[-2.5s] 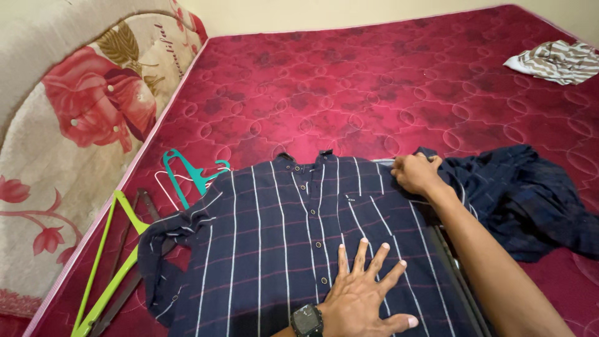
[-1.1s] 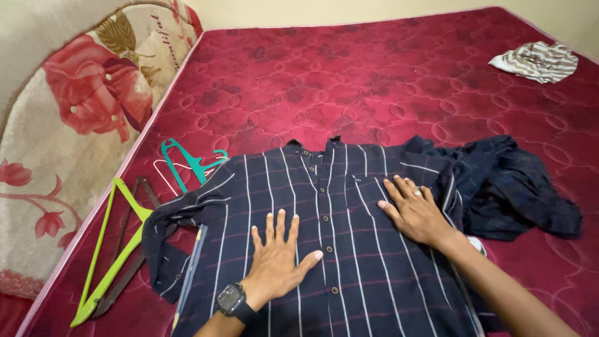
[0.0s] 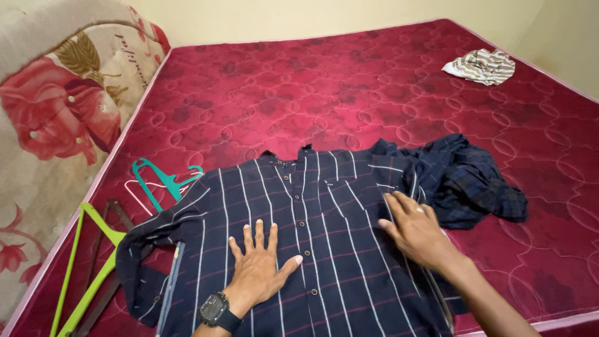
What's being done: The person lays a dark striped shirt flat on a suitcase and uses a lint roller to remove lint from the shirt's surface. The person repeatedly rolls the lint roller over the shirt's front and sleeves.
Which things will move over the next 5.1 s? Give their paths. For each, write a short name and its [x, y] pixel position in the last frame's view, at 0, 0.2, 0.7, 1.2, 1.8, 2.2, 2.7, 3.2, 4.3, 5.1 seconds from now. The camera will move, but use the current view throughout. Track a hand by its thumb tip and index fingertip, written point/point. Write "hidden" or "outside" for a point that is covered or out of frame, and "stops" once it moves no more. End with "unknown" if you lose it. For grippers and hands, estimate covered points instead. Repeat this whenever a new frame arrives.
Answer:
white lint roller: [441, 237] [441, 237] [441, 237] [439, 239] [453, 241] [504, 211] [357, 210] [342, 205] [323, 179] [323, 172]
left hand: [299, 259]/[270, 225] [299, 260]/[274, 225] [335, 276]/[321, 234] [332, 284]/[319, 245] [327, 285]/[312, 246] [326, 289]/[309, 249] [327, 278]/[311, 241] [310, 228]/[312, 214] [304, 175]/[300, 167] [300, 152]/[295, 150]
right hand: [386, 223]/[391, 196] [432, 241]/[438, 220] [455, 264]/[454, 259] [445, 259]/[441, 268] [463, 253]/[466, 262] [503, 228]/[515, 240] [379, 216]/[389, 224] [361, 218]/[371, 202] [341, 200]/[344, 188] [338, 194]/[340, 180]

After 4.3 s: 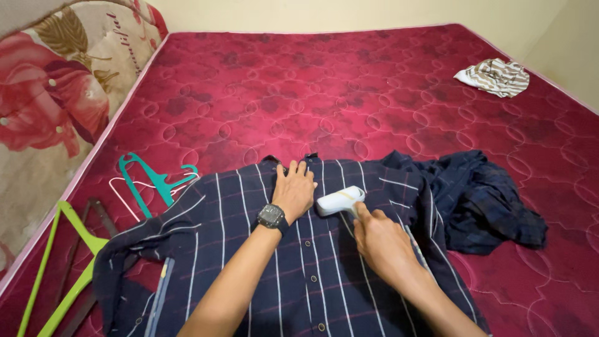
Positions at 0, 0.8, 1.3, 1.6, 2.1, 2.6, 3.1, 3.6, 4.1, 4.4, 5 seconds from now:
white lint roller: [343, 204] [340, 196] [324, 170] [319, 167] [336, 180] [336, 177] [336, 178] [339, 189] [325, 170] [331, 178] [358, 193]
left hand: [313, 186]/[308, 177] [308, 159]/[303, 156] [301, 172]/[302, 155] [319, 202]/[308, 186] [324, 215]/[309, 192] [325, 215]/[310, 196] [325, 214]/[310, 194] [324, 214]/[308, 196] [324, 214]/[309, 197] [323, 214]/[308, 195] [323, 215]/[314, 188]
right hand: [357, 222]/[359, 207] [353, 214]/[355, 197] [334, 184]/[338, 173] [332, 181]/[333, 170] [351, 202]/[352, 181] [348, 197]/[348, 177] [347, 197]/[348, 177] [352, 208]/[351, 187] [333, 188]/[333, 171] [343, 198]/[343, 177] [370, 214]/[372, 194]

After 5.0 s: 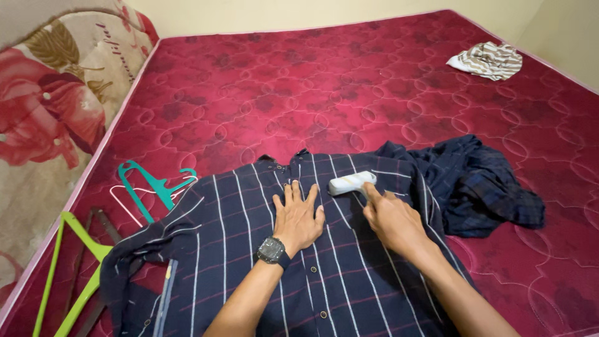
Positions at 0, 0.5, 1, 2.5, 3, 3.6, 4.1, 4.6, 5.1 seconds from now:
white lint roller: [354, 185] [340, 162] [351, 177] [363, 185] [373, 198] [354, 169] [368, 190] [385, 216] [377, 206]
left hand: [321, 210]/[311, 184] [321, 209]/[314, 184] [323, 209]/[314, 185] [341, 211]/[323, 186] [341, 211]/[324, 186] [340, 210]/[323, 185] [340, 210]/[323, 185] [349, 218]/[323, 181] [352, 230]/[319, 189]
right hand: [367, 205]/[368, 186] [348, 180]/[350, 163] [363, 200]/[365, 177] [381, 209]/[379, 186] [393, 223]/[390, 198] [366, 190]/[366, 170] [386, 215]/[384, 190] [409, 253]/[402, 217] [397, 235]/[392, 207]

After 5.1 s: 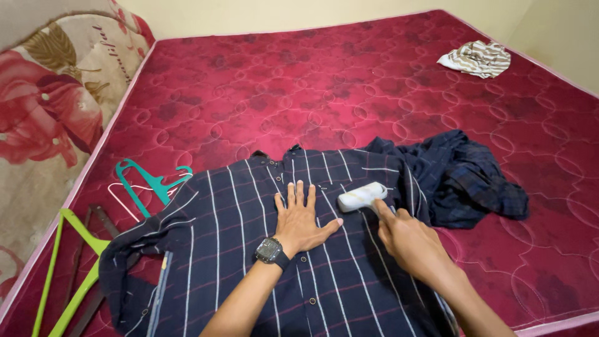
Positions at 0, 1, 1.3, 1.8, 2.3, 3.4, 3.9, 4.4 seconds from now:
white lint roller: [364, 199] [358, 203] [349, 197] [327, 168] [318, 159] [339, 195] [320, 170] [316, 166]
left hand: [340, 223]/[309, 184] [340, 223]/[308, 184] [341, 224]/[303, 184] [340, 224]/[300, 185] stops
right hand: [383, 226]/[379, 200] [378, 223]/[374, 200] [367, 215]/[363, 194] [338, 180]/[337, 166] [328, 171]/[328, 159] [356, 211]/[353, 190] [331, 180]/[330, 167] [327, 180]/[327, 163]

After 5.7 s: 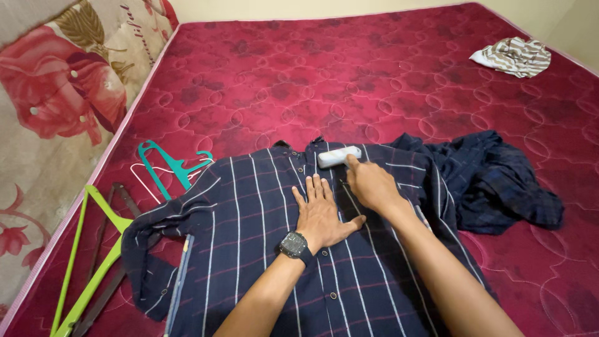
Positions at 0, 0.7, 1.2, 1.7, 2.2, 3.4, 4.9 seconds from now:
white lint roller: [341, 159] [339, 155] [346, 184] [324, 156] [327, 161] [333, 186] [345, 214]
left hand: [365, 222]/[320, 178] [363, 220]/[321, 177] [342, 217]/[314, 187] [341, 217]/[312, 188] [341, 217]/[310, 182] [325, 223]/[297, 182] [340, 243]/[301, 182]
right hand: [351, 172]/[351, 157] [348, 169]/[348, 155] [363, 200]/[362, 176] [334, 171]/[336, 157] [337, 176]/[339, 160] [345, 209]/[346, 190] [364, 245]/[361, 217]

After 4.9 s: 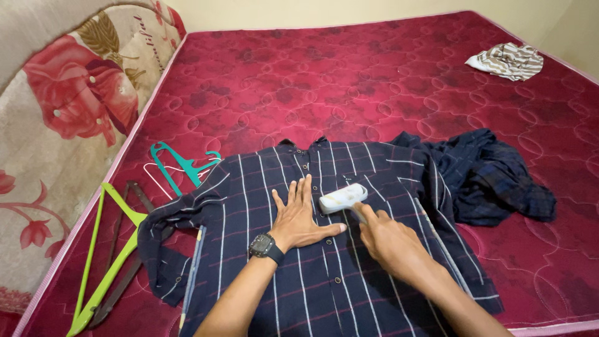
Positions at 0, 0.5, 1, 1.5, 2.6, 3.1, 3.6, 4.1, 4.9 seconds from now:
white lint roller: [345, 201] [349, 204] [340, 191] [351, 208] [349, 188] [363, 209] [360, 201] [354, 179] [378, 212]
left hand: [342, 230]/[304, 175] [344, 238]/[314, 183] [344, 239]/[308, 181] [343, 239]/[315, 185] [344, 239]/[316, 184] [344, 240]/[316, 185] [351, 236]/[317, 183] [351, 232]/[321, 185] [349, 230]/[323, 186]
right hand: [364, 229]/[361, 204] [366, 230]/[364, 208] [353, 213]/[354, 194] [369, 233]/[367, 213] [364, 208]/[365, 191] [379, 234]/[381, 216] [371, 222]/[375, 208] [364, 200]/[366, 184] [395, 237]/[394, 216]

